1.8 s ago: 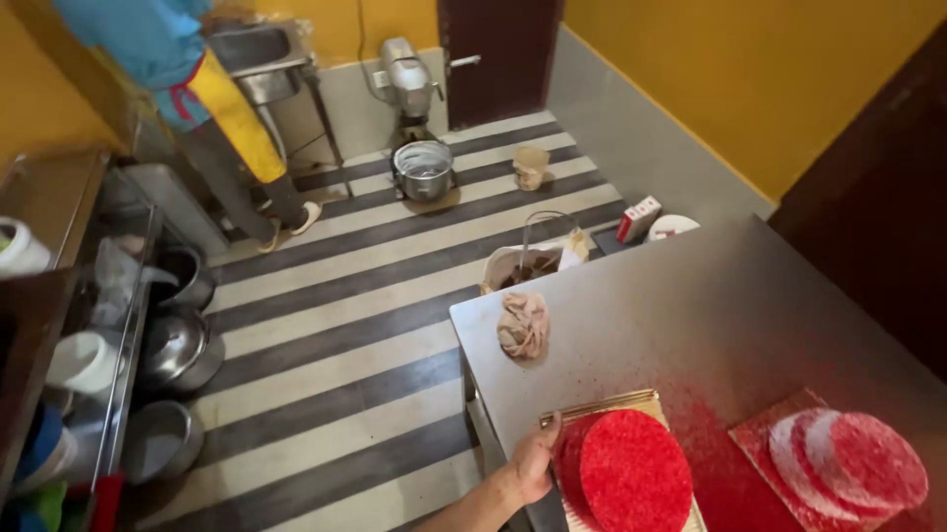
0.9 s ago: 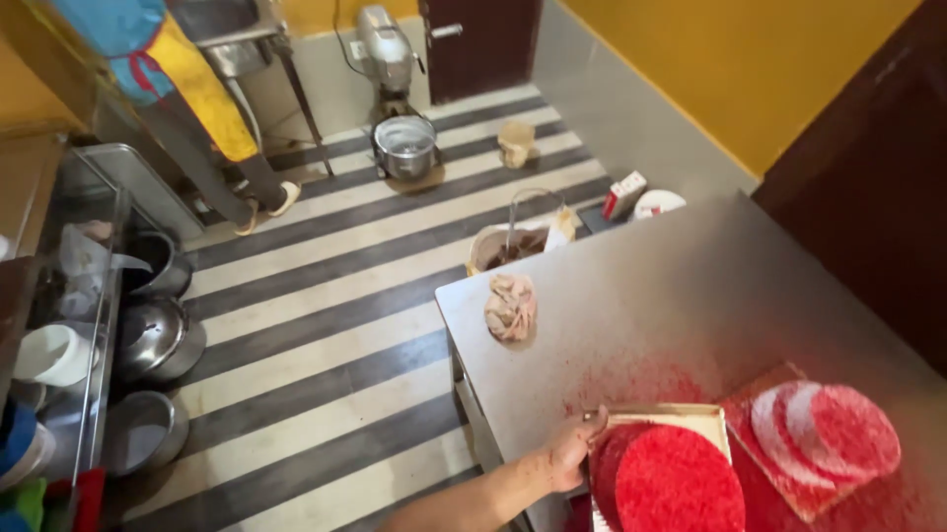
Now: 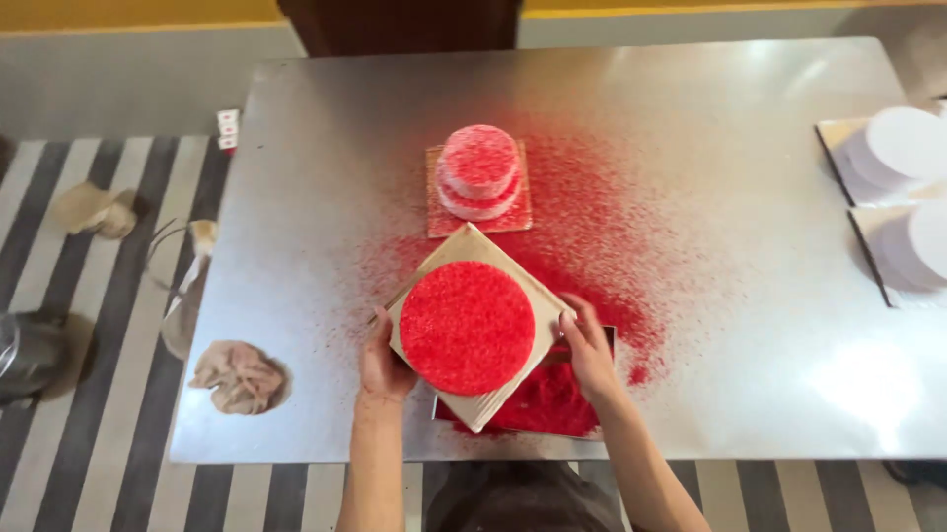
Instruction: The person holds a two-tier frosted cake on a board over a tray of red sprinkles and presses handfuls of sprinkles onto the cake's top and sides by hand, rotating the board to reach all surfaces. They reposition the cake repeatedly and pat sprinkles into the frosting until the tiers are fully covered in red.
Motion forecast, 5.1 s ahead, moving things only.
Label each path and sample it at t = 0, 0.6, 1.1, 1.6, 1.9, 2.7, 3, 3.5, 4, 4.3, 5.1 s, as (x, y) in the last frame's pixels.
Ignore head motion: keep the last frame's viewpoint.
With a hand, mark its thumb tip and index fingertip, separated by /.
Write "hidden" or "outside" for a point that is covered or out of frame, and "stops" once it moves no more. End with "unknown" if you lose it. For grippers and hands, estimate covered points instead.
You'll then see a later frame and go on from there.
red sprinkle-coated cake on gold board: (468, 327) (522, 274) (506, 292) (504, 301) (517, 372) (556, 390) (670, 464) outside outside outside outside
left hand: (377, 306)/(411, 288) (434, 335)/(461, 318) (397, 285)/(421, 264) (395, 295)/(422, 274) (387, 359)/(416, 340) (455, 346)/(495, 339) (512, 355)/(575, 364) (727, 491)/(737, 501) outside outside outside
right hand: (569, 313)/(562, 297) (577, 338)/(562, 327) (586, 322)/(595, 295) (642, 321)/(645, 309) (665, 331)/(653, 330) (639, 407)/(621, 388) (744, 527)/(732, 494) outside outside outside outside

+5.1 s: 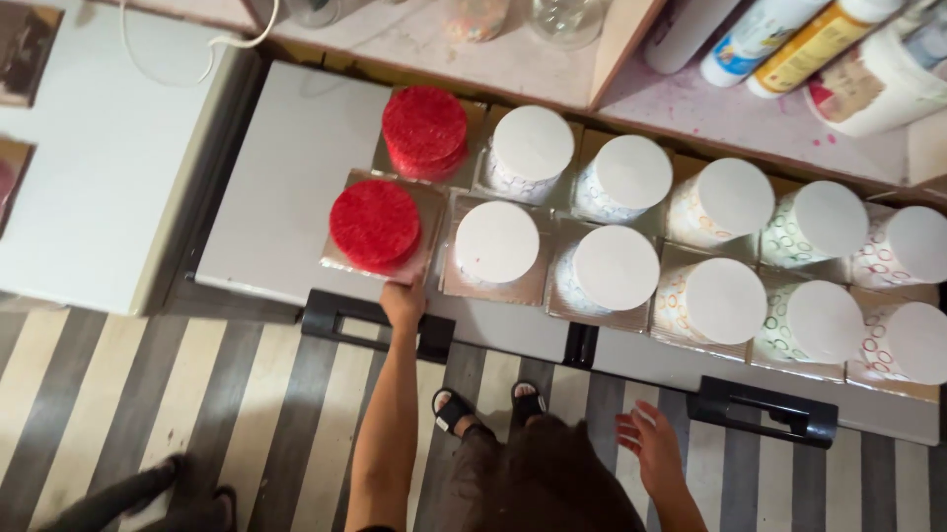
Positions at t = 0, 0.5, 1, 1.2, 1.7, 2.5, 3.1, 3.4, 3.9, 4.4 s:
red sprinkle-coated cake on gold board: (377, 226) (287, 245) hidden hidden hidden hidden hidden hidden hidden hidden
left hand: (417, 271)/(411, 283) (364, 453)/(369, 455) outside outside outside outside outside outside outside outside
right hand: (636, 411)/(635, 401) (438, 405)/(430, 407) outside outside outside outside outside outside outside outside

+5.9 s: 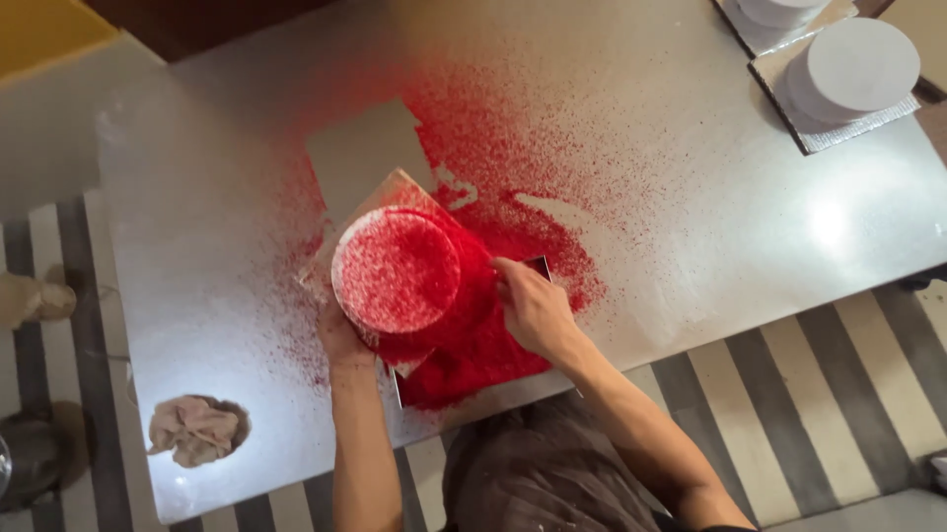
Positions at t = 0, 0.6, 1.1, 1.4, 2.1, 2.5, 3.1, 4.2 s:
two-tier frosted cake with red sprinkles on board: (400, 275) (398, 262) (382, 242) (383, 240) (376, 249) (380, 267) (394, 275) (394, 259)
left hand: (331, 289)/(350, 263) (328, 286)/(343, 255) (348, 280)/(364, 252) (341, 286)/(357, 259) (351, 288)/(363, 260) (331, 293)/(347, 265) (334, 292)/(346, 265) (322, 283)/(343, 253)
right hand: (510, 296)/(506, 262) (500, 286)/(498, 260) (456, 339)/(454, 304) (538, 235)/(528, 242) (442, 353)/(436, 312) (504, 270)/(500, 268) (506, 283)/(490, 248) (494, 271)/(485, 237)

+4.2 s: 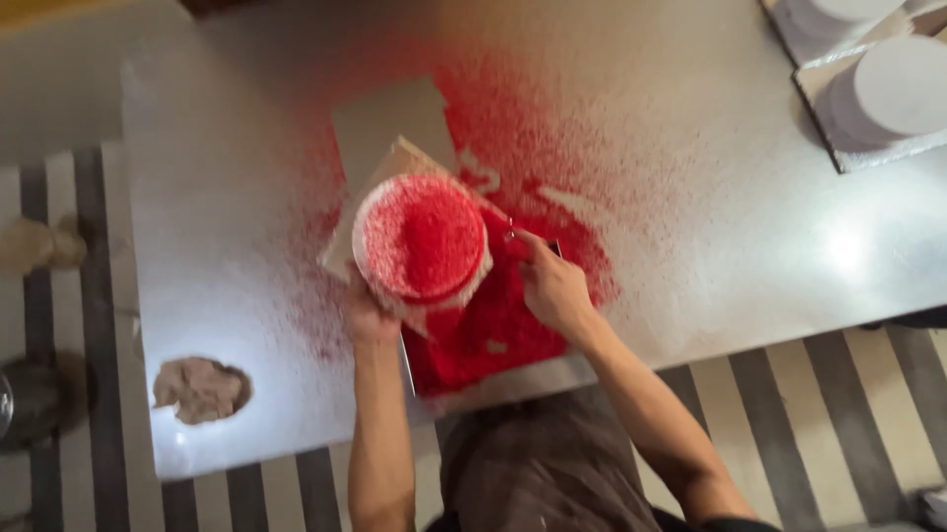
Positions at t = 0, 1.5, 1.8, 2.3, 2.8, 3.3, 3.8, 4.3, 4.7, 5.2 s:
two-tier frosted cake with red sprinkles on board: (422, 242) (434, 246) (377, 268) (396, 276) (417, 270) (419, 264) (410, 257) (375, 258) (370, 257) (385, 265)
left hand: (348, 257)/(370, 231) (360, 298)/(388, 263) (332, 302)/(347, 273) (320, 310)/(338, 279) (340, 295)/(369, 269) (341, 290)/(371, 266) (334, 288)/(364, 262) (317, 288)/(339, 259) (309, 298)/(331, 266) (321, 293)/(347, 262)
right hand: (520, 265)/(516, 230) (511, 238)/(491, 239) (489, 278)/(493, 251) (485, 273)/(495, 269) (400, 225)/(389, 219) (396, 203)/(383, 193) (413, 225)/(405, 216) (427, 355)/(427, 295) (478, 281)/(480, 286) (520, 232)/(528, 209)

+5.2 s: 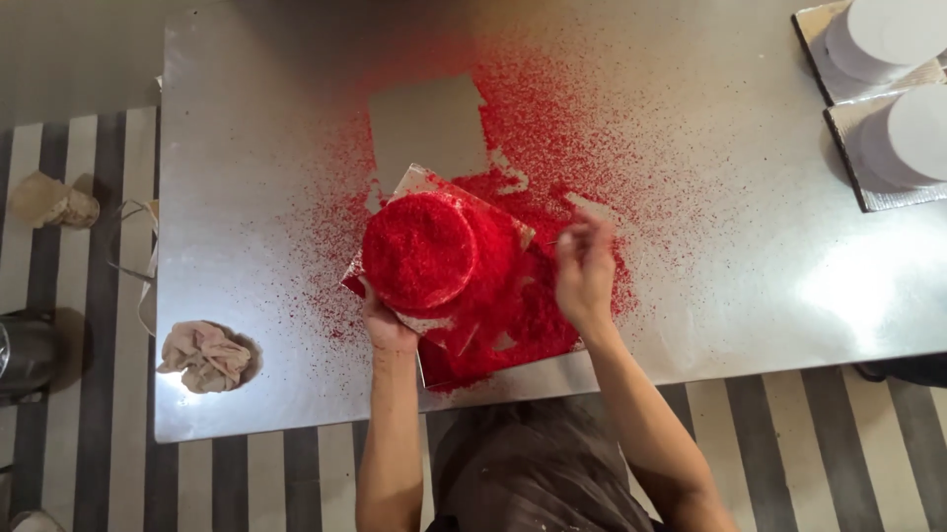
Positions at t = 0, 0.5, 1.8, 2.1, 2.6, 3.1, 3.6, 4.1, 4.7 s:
two-tier frosted cake with red sprinkles on board: (425, 256) (433, 258) (446, 265) (470, 262) (447, 245) (452, 246) (429, 226) (433, 238) (456, 250)
left hand: (361, 277)/(387, 249) (355, 266)/(380, 241) (390, 255)/(410, 238) (410, 240)/(442, 228) (395, 263)/(410, 235) (368, 261)/(399, 231) (374, 248)/(393, 222) (378, 254)/(397, 228) (378, 253)/(411, 229)
right hand: (568, 233)/(578, 211) (535, 272)/(529, 241) (577, 244)/(574, 230) (546, 247)/(531, 247) (547, 257)/(538, 240) (543, 252)/(540, 231) (459, 343)/(464, 280) (552, 267)/(549, 268) (561, 260)/(565, 234)

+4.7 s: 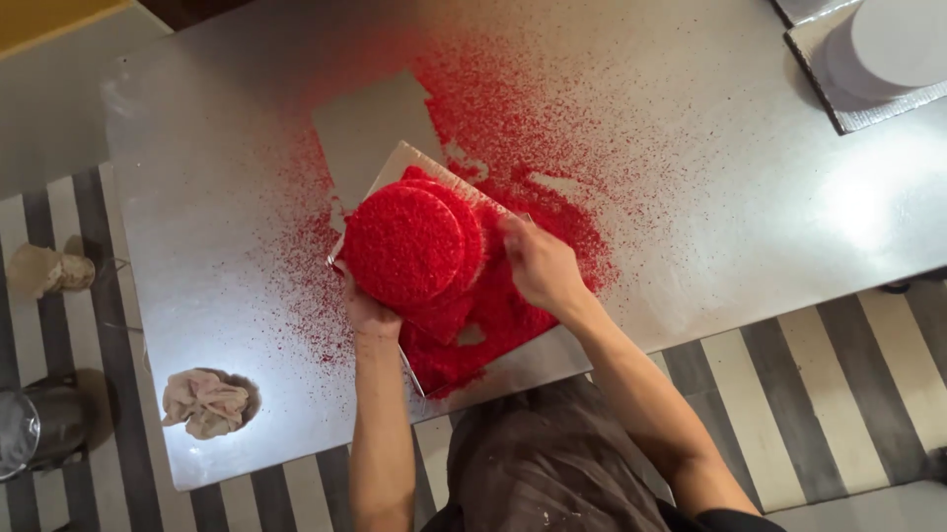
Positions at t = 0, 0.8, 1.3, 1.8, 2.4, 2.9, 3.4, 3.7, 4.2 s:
two-tier frosted cake with red sprinkles on board: (413, 245) (400, 246) (410, 272) (423, 268) (427, 225) (415, 231) (403, 225) (380, 224) (364, 240)
left hand: (337, 261)/(368, 231) (342, 254)/(362, 227) (337, 257)/(361, 228) (337, 255)/(370, 226) (343, 279)/(375, 244) (331, 257)/(360, 225) (330, 262)/(354, 229) (330, 265)/(345, 232) (300, 291)/(320, 252)
right hand: (519, 238)/(519, 212) (491, 295)/(510, 264) (553, 229)/(545, 237) (523, 202)/(522, 194) (516, 217)/(490, 218) (511, 247)/(512, 218) (517, 252)/(515, 227) (445, 321)/(454, 271) (472, 302)/(493, 247)

